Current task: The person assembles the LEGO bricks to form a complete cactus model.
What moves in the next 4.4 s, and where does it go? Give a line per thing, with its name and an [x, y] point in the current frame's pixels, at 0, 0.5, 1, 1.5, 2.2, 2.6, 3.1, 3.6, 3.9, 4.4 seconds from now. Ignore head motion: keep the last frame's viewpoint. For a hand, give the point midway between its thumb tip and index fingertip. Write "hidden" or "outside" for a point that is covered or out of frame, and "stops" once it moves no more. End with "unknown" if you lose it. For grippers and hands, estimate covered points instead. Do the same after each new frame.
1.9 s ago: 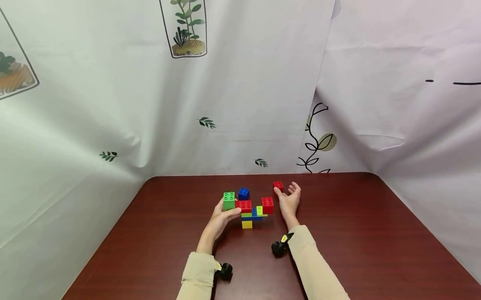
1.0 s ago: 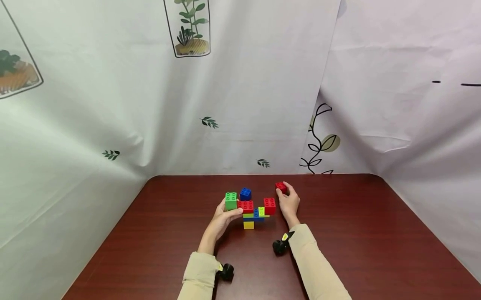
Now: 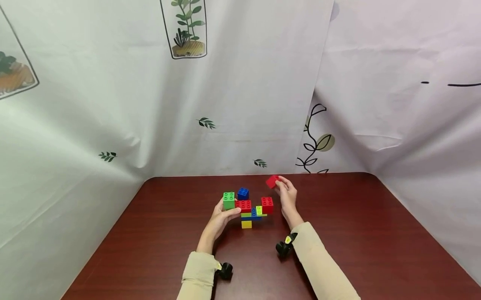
red square LEGO brick: [272, 182] [266, 176] [260, 178] [255, 184] [250, 191] [247, 195] [247, 195] [247, 197] stops
right hand: [276, 180] [270, 173] [263, 175] [256, 180] [248, 187] [244, 192] [242, 193] [241, 195] stops

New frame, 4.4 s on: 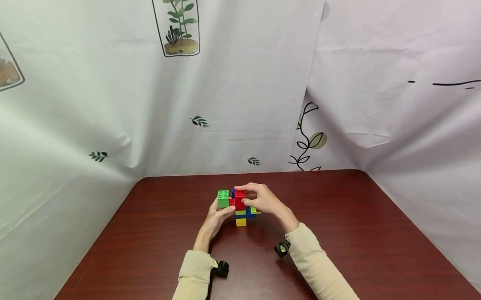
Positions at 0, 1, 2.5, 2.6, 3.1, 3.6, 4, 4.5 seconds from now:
right hand: [234, 196] [235, 198] [235, 199] [235, 199] [243, 189] [249, 187] [245, 189] [238, 190]

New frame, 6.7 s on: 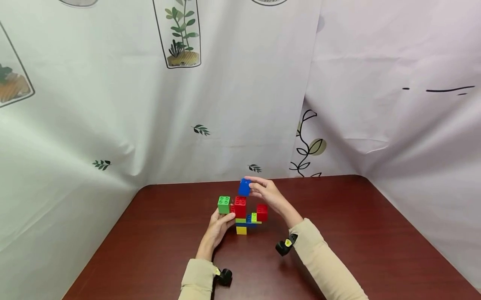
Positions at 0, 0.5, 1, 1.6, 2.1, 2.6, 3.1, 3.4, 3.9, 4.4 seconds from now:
blue square LEGO brick: [245, 187] [242, 192] [240, 195] [241, 195] [240, 196] [239, 196] [240, 196] [240, 195] [241, 194] [248, 191]
right hand: [244, 181] [240, 186] [237, 190] [236, 195] [236, 196] [235, 196] [236, 196] [236, 196] [237, 193] [246, 190]

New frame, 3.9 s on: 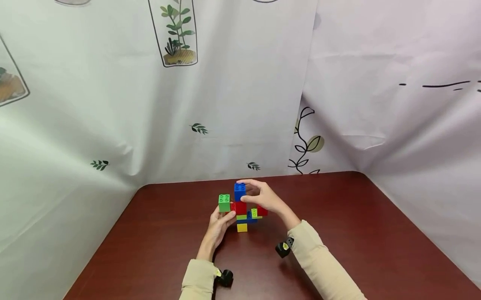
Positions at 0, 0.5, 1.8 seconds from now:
right hand: [236, 192] [245, 188] [259, 208]

